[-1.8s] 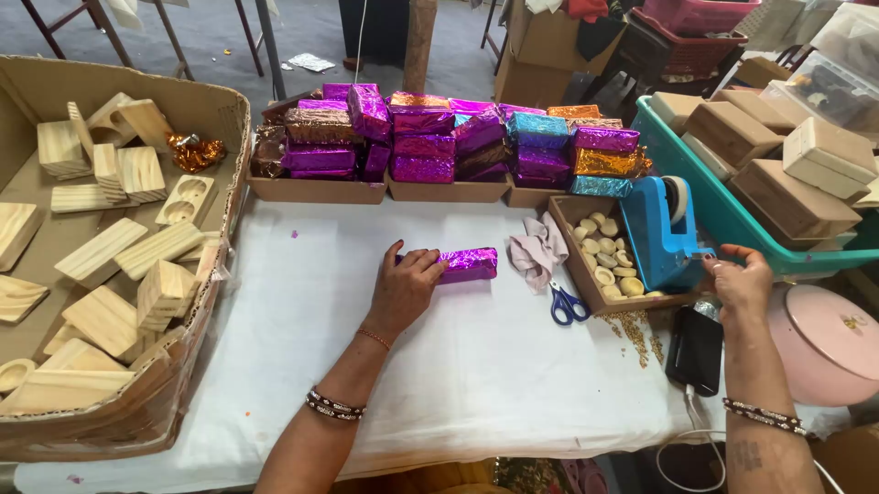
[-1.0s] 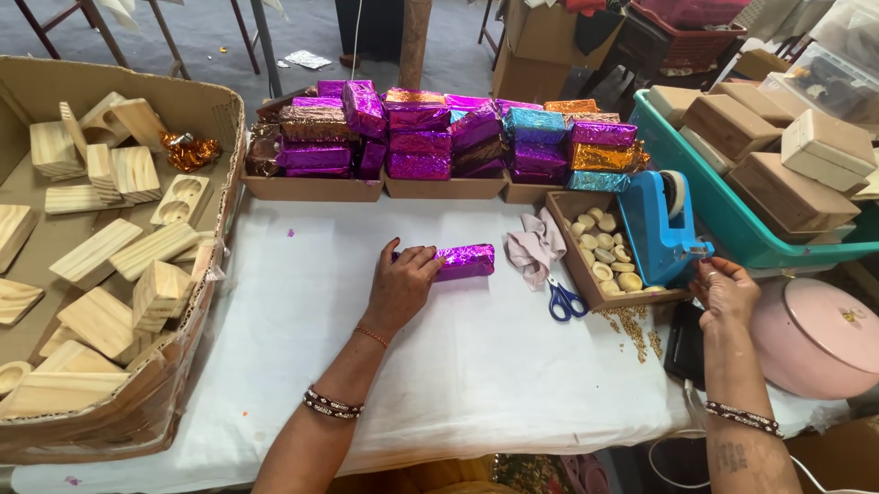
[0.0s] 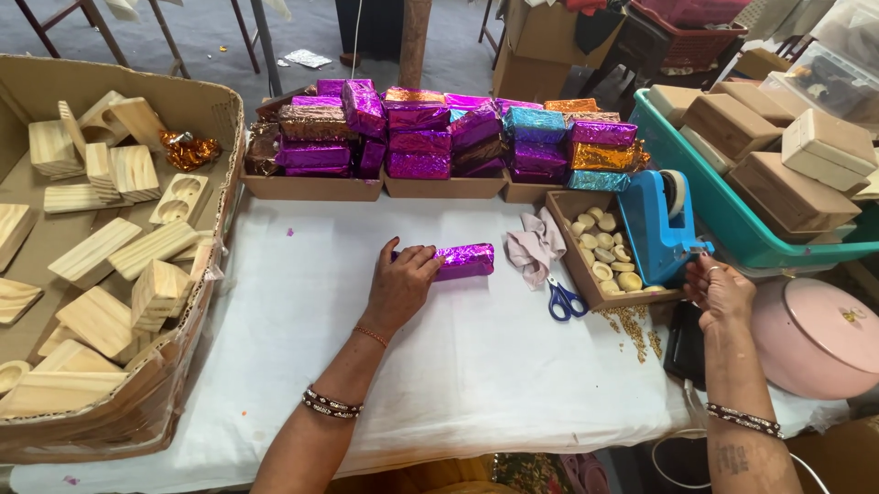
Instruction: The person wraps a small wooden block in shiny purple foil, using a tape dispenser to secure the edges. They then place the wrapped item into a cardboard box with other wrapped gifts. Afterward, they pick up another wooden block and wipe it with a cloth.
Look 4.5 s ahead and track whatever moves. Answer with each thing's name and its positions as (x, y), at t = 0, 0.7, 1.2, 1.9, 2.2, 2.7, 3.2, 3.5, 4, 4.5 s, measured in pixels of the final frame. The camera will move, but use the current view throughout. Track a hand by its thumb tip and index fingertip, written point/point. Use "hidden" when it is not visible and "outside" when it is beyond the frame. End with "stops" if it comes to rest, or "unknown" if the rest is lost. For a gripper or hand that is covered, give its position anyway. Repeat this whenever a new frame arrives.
wooden block wrapped in purple foil: (448, 261) (448, 261) (447, 262) (448, 265) (450, 264) (450, 260) (453, 260) (449, 239) (469, 248) (495, 231)
left hand: (435, 270)/(439, 261) (436, 268)/(440, 262) (432, 267)/(441, 263) (437, 270)/(442, 266) (433, 268)/(440, 267) (437, 269)/(440, 258) (440, 274)/(431, 252) (436, 259)/(426, 240) (456, 269)/(443, 245) (430, 252)/(426, 234)
right hand: (704, 254)/(701, 260) (697, 259)/(697, 269) (585, 255)/(578, 251) (457, 257)/(469, 265) (456, 266)/(476, 284) (500, 249)/(505, 267) (505, 241)/(497, 253) (508, 235)/(494, 234) (485, 249)/(483, 237) (497, 243)/(513, 223)

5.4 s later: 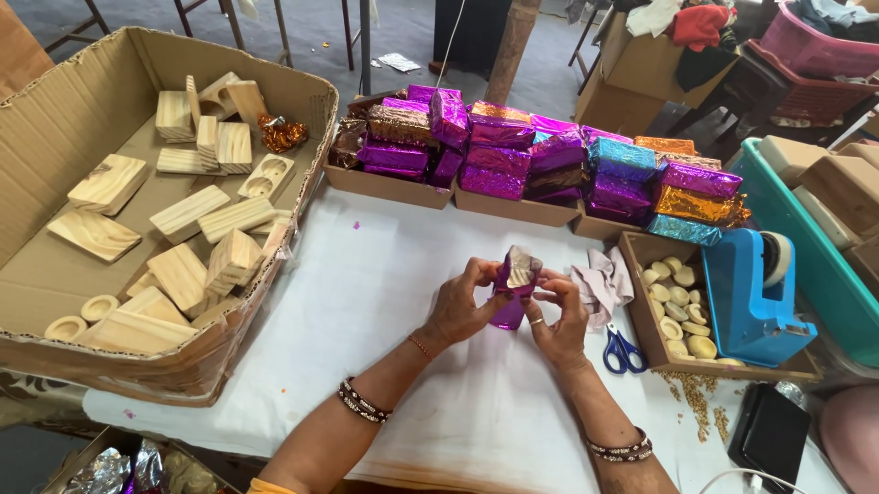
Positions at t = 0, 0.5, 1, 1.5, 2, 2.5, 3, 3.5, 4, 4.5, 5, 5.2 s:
left hand: (513, 295)/(498, 268) (508, 296)/(506, 279) (511, 294)/(502, 276) (514, 296)/(517, 290) (512, 289)/(506, 286) (514, 294)/(514, 277) (507, 289)/(517, 282) (507, 292)/(515, 283) stops
right hand: (521, 299)/(544, 282) (521, 298)/(527, 281) (523, 297)/(523, 293) (526, 299)/(525, 288) (521, 293)/(523, 285) (526, 293)/(525, 289) (536, 295)/(539, 289) (527, 295)/(527, 283) (572, 281)/(573, 275) (747, 309)/(747, 304) (791, 310)/(794, 314) (789, 306)/(788, 313)

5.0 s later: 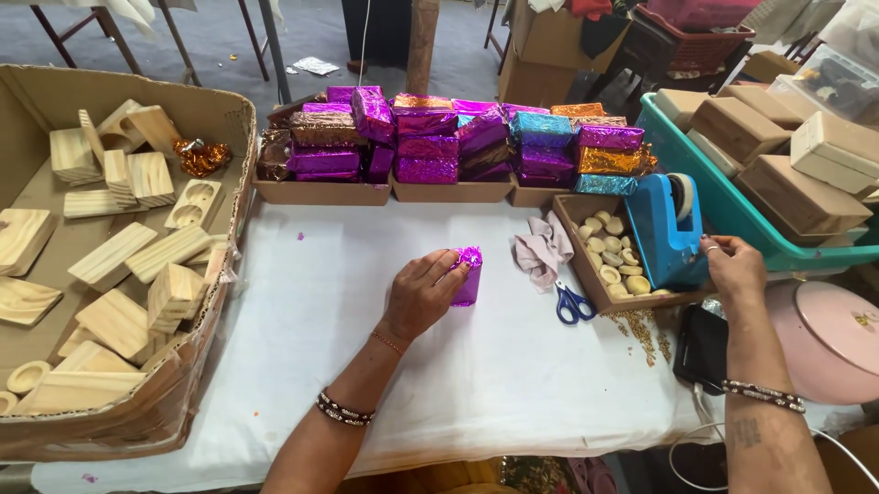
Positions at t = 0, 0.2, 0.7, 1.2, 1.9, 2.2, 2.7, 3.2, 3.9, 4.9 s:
right hand: (703, 238)/(707, 241) (701, 236)/(702, 242) (712, 231)/(712, 230) (709, 244)/(715, 237) (706, 262)/(714, 259) (706, 261)/(717, 259) (701, 269)/(716, 265) (496, 262)/(503, 254) (479, 265)/(487, 258) (477, 261)/(490, 260)

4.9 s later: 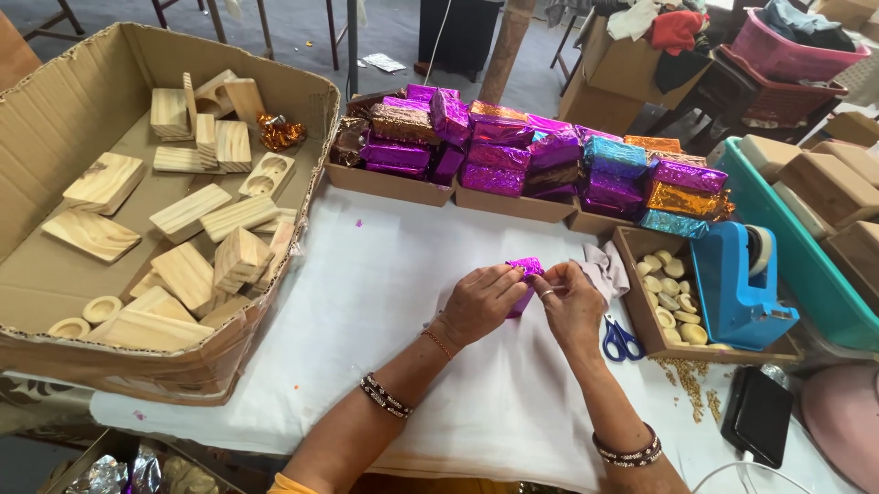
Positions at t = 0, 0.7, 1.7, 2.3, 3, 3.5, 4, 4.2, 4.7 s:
wooden block wrapped in purple foil: (521, 287) (523, 279) (505, 275) (486, 277) (491, 264) (501, 266) (532, 275) (531, 286) (514, 280)
left hand: (518, 289)/(521, 285) (525, 288)/(523, 286) (505, 276)/(505, 258) (472, 258)/(448, 237) (467, 254)/(430, 222) (471, 255)/(433, 223) (508, 303)/(500, 246) (526, 308)/(525, 275) (515, 292)/(508, 263)
right hand: (534, 280)/(547, 281) (537, 277)/(545, 275) (519, 285)/(529, 278) (518, 291)/(522, 283) (533, 277)/(534, 270) (516, 287)/(525, 266) (551, 275)/(580, 253) (536, 291)/(577, 262) (534, 288)/(537, 276)

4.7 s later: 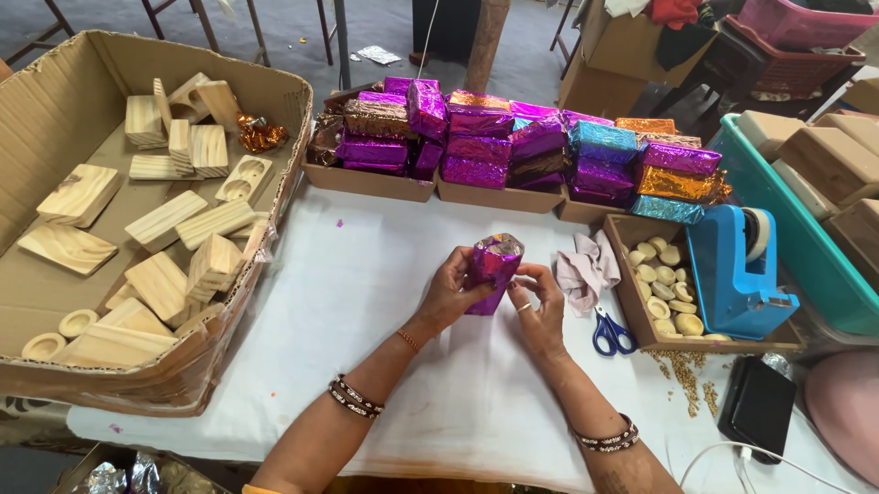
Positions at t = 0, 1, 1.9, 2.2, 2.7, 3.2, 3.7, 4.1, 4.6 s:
wooden block wrapped in purple foil: (492, 274) (494, 285) (499, 278) (517, 272) (497, 280) (502, 271) stops
left hand: (494, 287)/(486, 257) (499, 294)/(483, 249) (472, 266)/(465, 271) (474, 276)/(468, 244) (495, 287)/(484, 257) (500, 291)/(479, 266) (481, 275)/(474, 275) (484, 275)/(478, 278) (457, 256)/(454, 240)
right hand: (512, 282)/(516, 269) (493, 302)/(506, 268) (518, 288)/(515, 261) (506, 287)/(530, 264) (487, 305)/(502, 271) (513, 290)/(518, 261) (518, 290)/(519, 259) (519, 296)/(506, 263) (506, 287)/(523, 258)

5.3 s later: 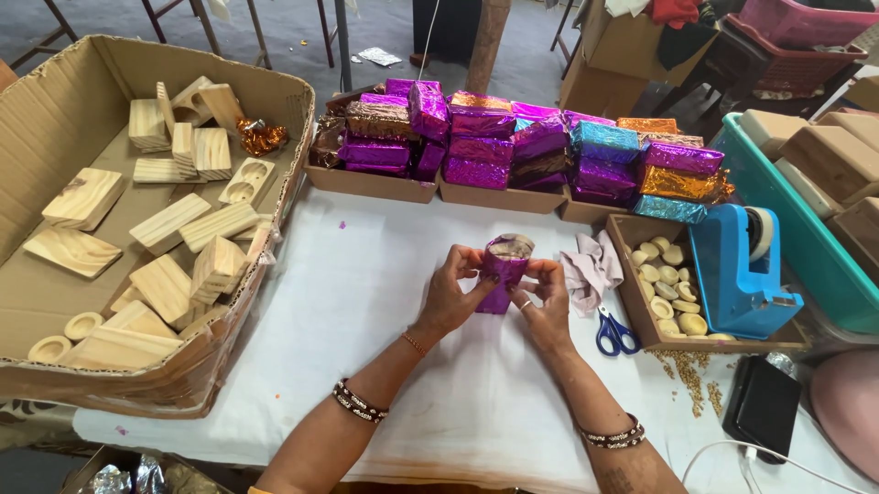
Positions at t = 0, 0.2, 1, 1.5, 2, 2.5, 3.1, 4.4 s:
left hand: (497, 279)/(480, 260) (498, 277)/(486, 262) (500, 284)/(497, 277) (504, 286)/(489, 264) (504, 291)/(508, 268) (502, 281)/(501, 275) stops
right hand: (510, 293)/(529, 267) (513, 287)/(529, 268) (514, 287)/(511, 277) (512, 286)/(511, 282) (516, 291)/(517, 279) (512, 281)/(514, 275) (512, 284)/(510, 275) (510, 282)/(520, 260)

